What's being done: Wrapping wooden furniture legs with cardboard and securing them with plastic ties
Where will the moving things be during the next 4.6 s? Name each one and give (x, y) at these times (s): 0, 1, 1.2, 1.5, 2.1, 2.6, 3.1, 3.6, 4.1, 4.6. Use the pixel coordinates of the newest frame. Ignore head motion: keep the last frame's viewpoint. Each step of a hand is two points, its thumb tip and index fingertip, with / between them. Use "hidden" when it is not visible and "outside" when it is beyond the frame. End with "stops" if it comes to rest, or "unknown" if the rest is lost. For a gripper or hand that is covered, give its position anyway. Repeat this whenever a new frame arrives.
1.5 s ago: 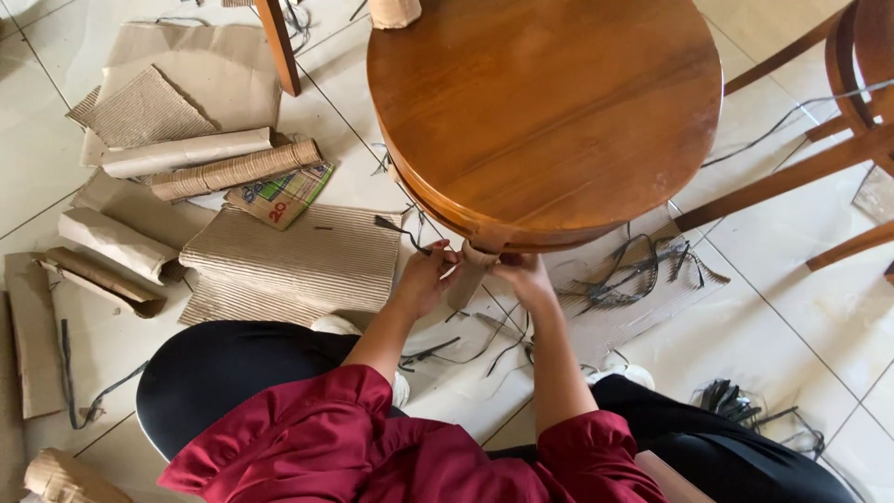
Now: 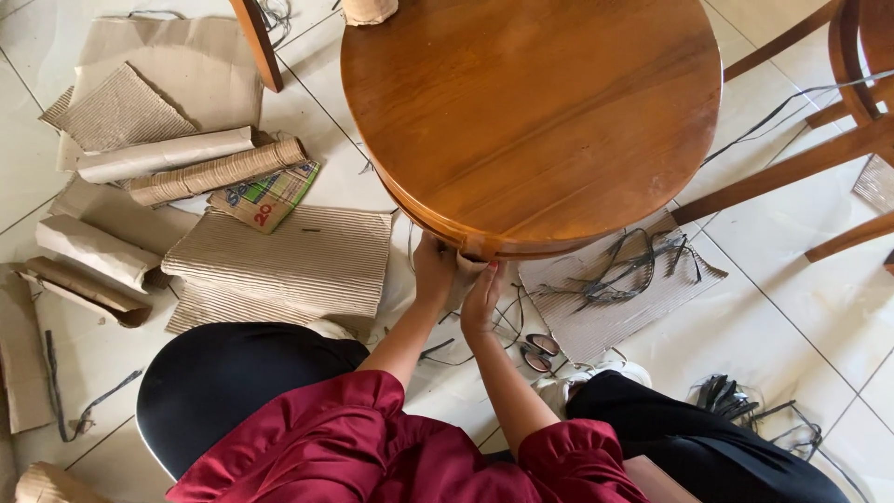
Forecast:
black plastic tie: hidden (440, 250) (445, 251) (451, 254) (464, 260) (478, 291) (462, 293) (464, 291) (457, 274) (461, 275)
left hand: (452, 244)/(448, 232) (447, 248)/(444, 237) (444, 237)/(441, 230) (446, 226)/(446, 221) (446, 270)/(449, 269) (469, 288)/(469, 285) (449, 288)/(472, 280) (456, 286)/(469, 284) (454, 282)/(454, 262) (462, 296)/(466, 292)
right hand: (489, 265)/(496, 247) (498, 251)/(491, 237) (504, 245)/(496, 231) (504, 234)/(500, 221) (494, 263)/(492, 259) (478, 283)/(473, 287) (474, 282)/(464, 288) (477, 279)/(466, 282) (469, 283)/(460, 284) (469, 291)/(465, 287)

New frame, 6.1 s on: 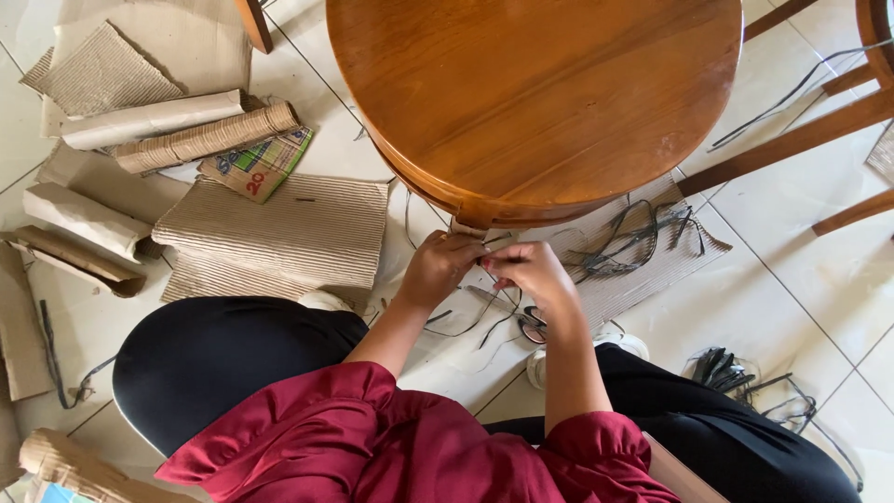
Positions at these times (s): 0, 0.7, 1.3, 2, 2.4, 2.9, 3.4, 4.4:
black plastic tie: (487, 247) (479, 251) (477, 247) (481, 248) (480, 246) (477, 243) (473, 241) (455, 239)
left hand: (480, 251)/(490, 248) (470, 251)/(477, 252) (472, 252)/(474, 254) (477, 250)/(468, 240) (478, 246)/(471, 232) (474, 246)/(471, 230) (463, 247)/(448, 222) (461, 314)/(459, 296)
right hand: (490, 263)/(491, 256) (487, 257)/(486, 246) (481, 249)/(481, 246) (484, 245)/(482, 248) (485, 248)/(486, 246) (480, 254)/(483, 244) (493, 252)/(504, 229) (521, 273)/(525, 272)

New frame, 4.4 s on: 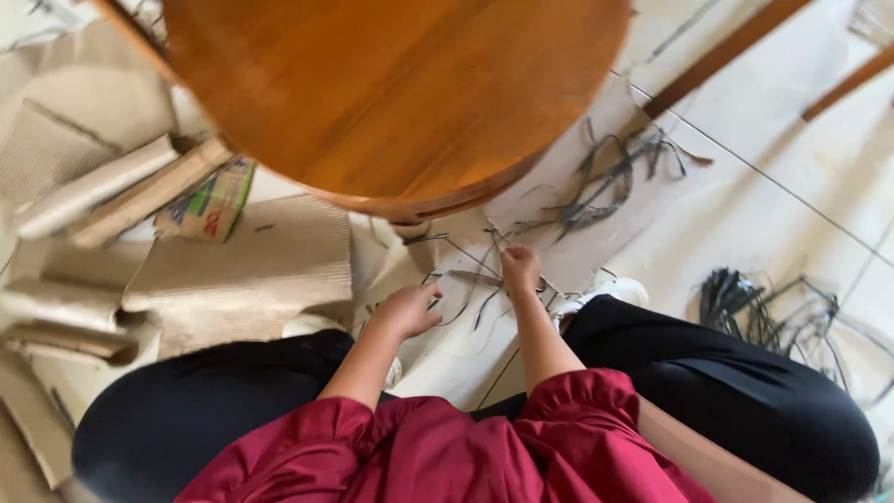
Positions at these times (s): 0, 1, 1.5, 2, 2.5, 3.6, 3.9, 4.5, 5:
black plastic tie: hidden hidden hidden hidden (586, 197) (606, 207) (520, 192) (440, 249) (431, 254)
tangle of plastic strips: (603, 182) (603, 182) (565, 212) (574, 203) (580, 194) (534, 246) (515, 262) stops
left hand: (439, 320)/(436, 301) (435, 328)/(434, 310) (437, 332)/(440, 315) (435, 330)/(437, 312) (433, 331)/(435, 312) (391, 283)/(384, 268) (370, 247)/(362, 235) (393, 248)/(399, 251) (398, 263)/(399, 267)
right hand: (503, 255)/(507, 252) (478, 281)/(481, 269) (530, 252)/(536, 241) (554, 235)/(566, 230) (589, 200)/(604, 174) (595, 201)/(595, 194) (511, 199)/(510, 186) (441, 241)/(442, 241) (436, 259)/(441, 263)

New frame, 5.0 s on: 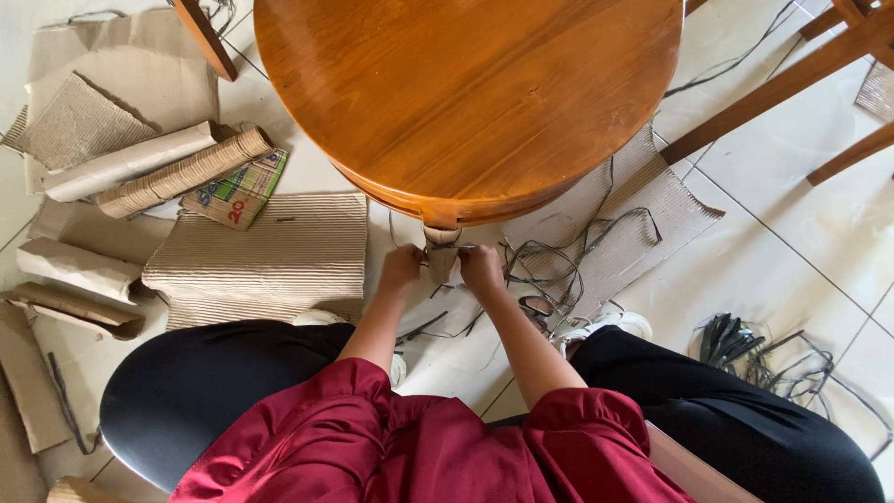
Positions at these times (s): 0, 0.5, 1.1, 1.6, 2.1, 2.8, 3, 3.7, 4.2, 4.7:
black plastic tie: (455, 250) (444, 280) (440, 286) (447, 265) (453, 263) (454, 250) (453, 257) (455, 258) (451, 271) (447, 271)
left hand: (422, 255)/(422, 260) (441, 271)/(435, 267) (455, 267)/(445, 263) (449, 273)/(443, 262) (452, 274)/(447, 268) (428, 250)/(435, 254) (426, 246)/(431, 248) (446, 262)/(441, 256) stops
right hand: (460, 255)/(464, 259) (451, 274)/(454, 275) (449, 277)/(454, 275) (455, 258)/(461, 257) (456, 259)/(455, 269) (473, 244)/(474, 261) (466, 268)/(473, 283) (472, 273)/(479, 281) (441, 291)/(441, 302) (453, 263)/(457, 256)

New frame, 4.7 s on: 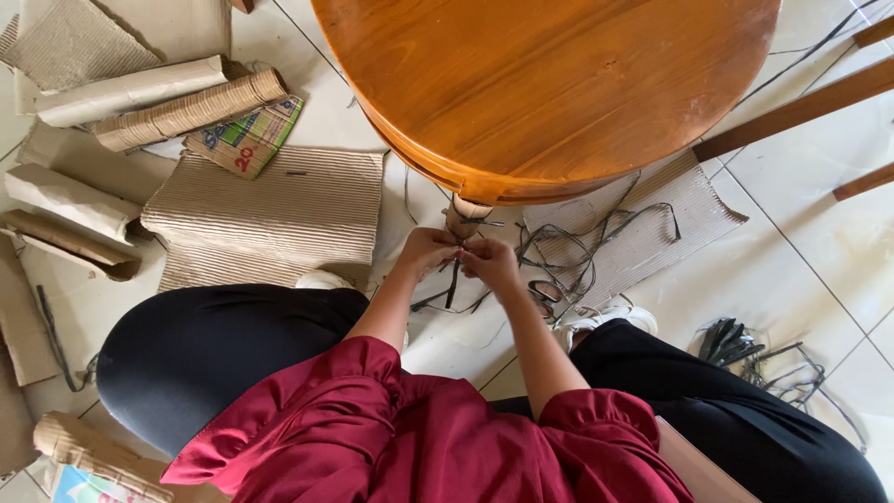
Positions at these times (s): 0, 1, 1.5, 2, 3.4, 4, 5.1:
black plastic tie: (457, 260) (450, 242) (461, 248) stops
black plastic tie: hidden hidden hidden hidden (514, 247) (468, 280) hidden
left hand: (461, 251)/(456, 242) (460, 248)/(448, 246) (461, 248)/(454, 243) (457, 250)/(457, 249) (448, 292)/(451, 287) (459, 281)/(461, 275) (425, 218)/(422, 187)
right hand: (464, 253)/(469, 245) (464, 247)/(470, 244) (465, 247)/(473, 242) (464, 249)/(473, 244) (500, 262)/(513, 246) (463, 284)/(458, 289) (521, 201)/(516, 199)

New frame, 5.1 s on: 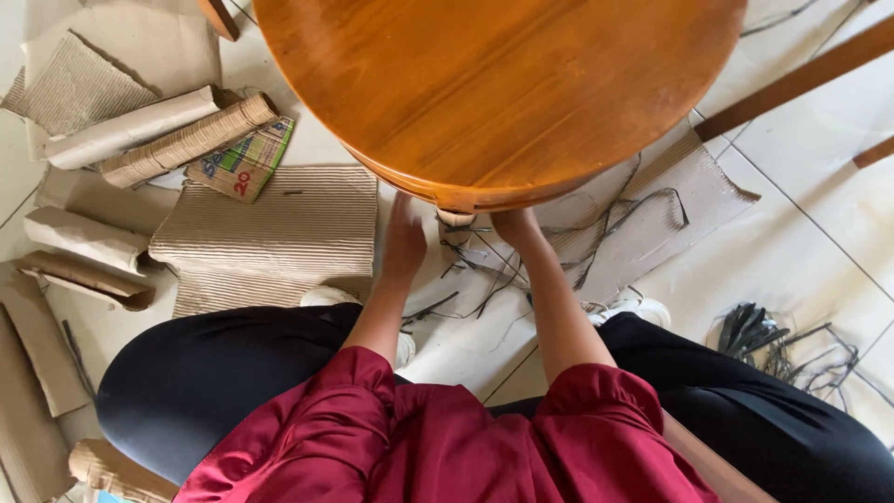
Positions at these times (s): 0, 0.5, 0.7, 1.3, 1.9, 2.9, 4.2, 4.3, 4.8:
black plastic tie: hidden (437, 228) (425, 234) (436, 251) (459, 261) stops
left hand: (419, 228)/(414, 197) (431, 227)/(437, 223) (425, 234)/(429, 234) (426, 227)/(428, 238) (444, 262)/(440, 262) (459, 261)/(453, 253) (452, 268)/(449, 261) (455, 270)/(449, 261) (435, 248)/(440, 246)
right hand: (517, 203)/(512, 201) (492, 191)/(492, 190) (531, 185)/(532, 185) (469, 228)/(478, 227) (463, 258)/(465, 257) (453, 254)/(460, 252) (459, 265)/(466, 261) (460, 265)/(468, 261) (466, 277)/(469, 275)

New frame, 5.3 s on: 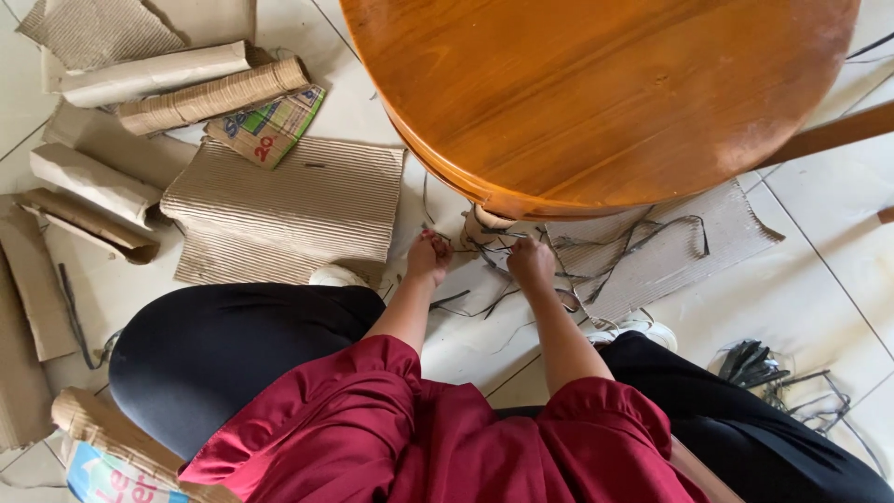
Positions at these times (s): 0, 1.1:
left hand: (426, 237)/(431, 235) (471, 259)/(466, 266)
right hand: (514, 252)/(516, 256) (493, 269)/(493, 260)

